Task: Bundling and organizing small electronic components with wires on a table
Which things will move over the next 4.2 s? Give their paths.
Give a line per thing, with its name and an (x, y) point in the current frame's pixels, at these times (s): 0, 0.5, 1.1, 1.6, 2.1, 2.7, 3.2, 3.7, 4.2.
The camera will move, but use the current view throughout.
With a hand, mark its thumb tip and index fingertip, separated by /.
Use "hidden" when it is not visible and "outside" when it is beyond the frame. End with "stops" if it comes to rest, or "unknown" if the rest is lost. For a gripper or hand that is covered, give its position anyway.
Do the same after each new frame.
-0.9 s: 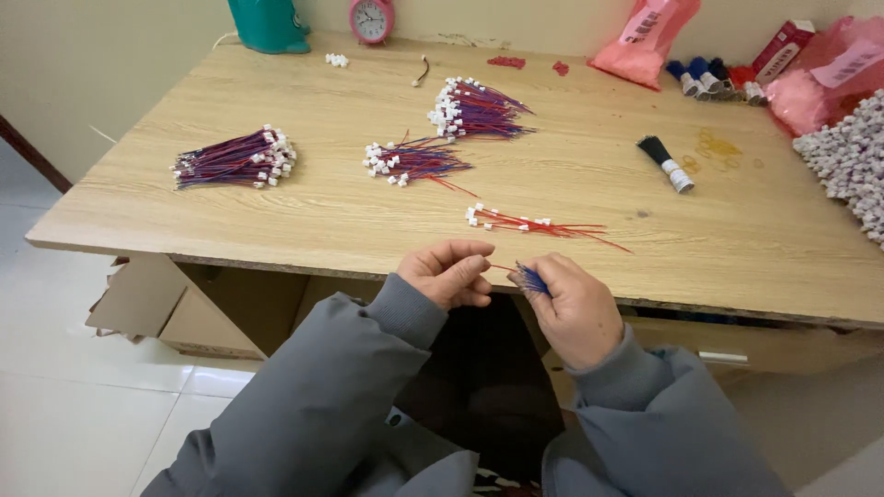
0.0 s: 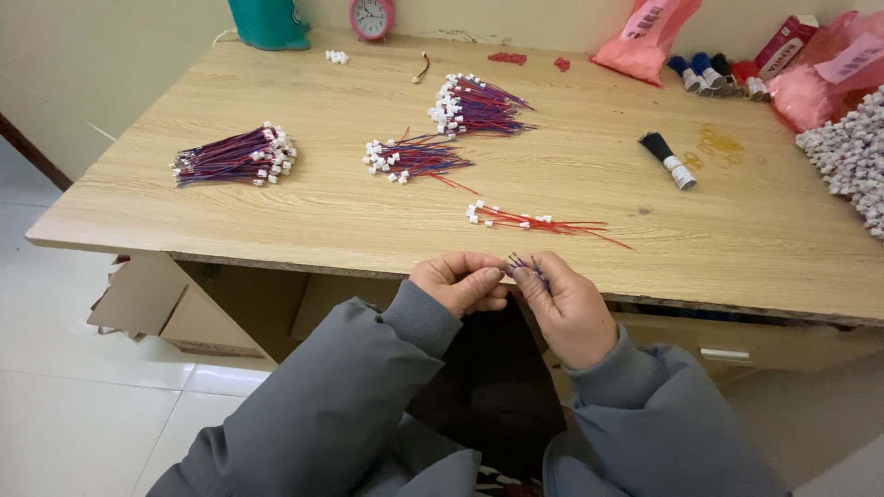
bunch of blue wires: (533, 273) (544, 272) (542, 274) (539, 277) (534, 282) (551, 269) (628, 227) (596, 225) (561, 242)
red wire with white connector: (504, 272) (504, 273) (505, 274) (506, 274) (509, 272) (518, 266) (416, 159) hidden hidden
left hand: (496, 272)/(500, 267) (493, 271)/(501, 263) (489, 271)/(495, 257) (494, 272)/(494, 258) (501, 274)/(501, 263) (508, 262)/(502, 250) (401, 154)/(388, 138) (491, 222)/(493, 193) (523, 225)/(523, 216)
right hand: (519, 266)/(511, 274) (517, 271)/(518, 273) (515, 276)/(516, 272) (520, 274)/(519, 275) (514, 278)/(517, 280) (530, 256)/(527, 268) (611, 220)/(606, 222) (588, 234)/(604, 233) (547, 248)/(561, 241)

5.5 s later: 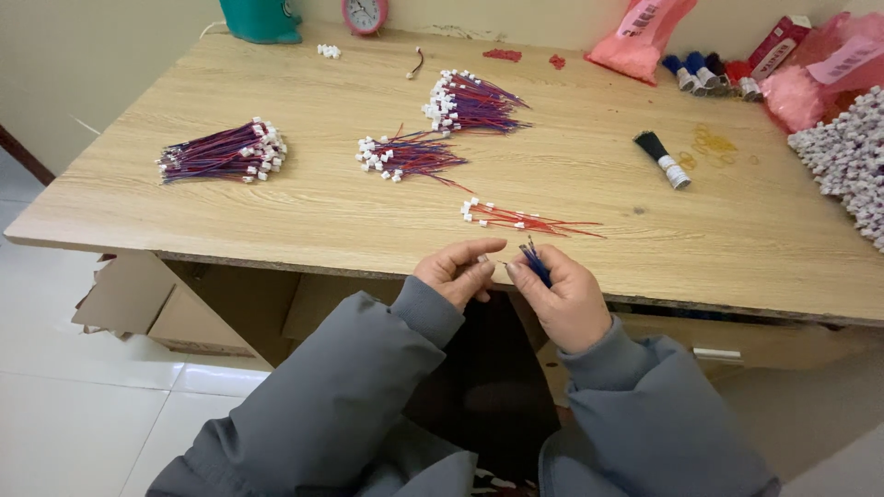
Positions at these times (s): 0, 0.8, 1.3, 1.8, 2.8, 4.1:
bunch of blue wires: (537, 266) (533, 270) (532, 269) (528, 272) (550, 257) (590, 216)
left hand: (489, 263)/(497, 245) (484, 258)/(490, 247) (484, 262)/(489, 250) (486, 265)/(489, 252) (493, 252)/(495, 238) (520, 165)/(534, 160)
right hand: (512, 261)/(511, 267) (507, 264)/(509, 270) (511, 264)/(511, 277) (508, 267)/(511, 285) (528, 242)/(521, 262) (571, 208)/(555, 210)

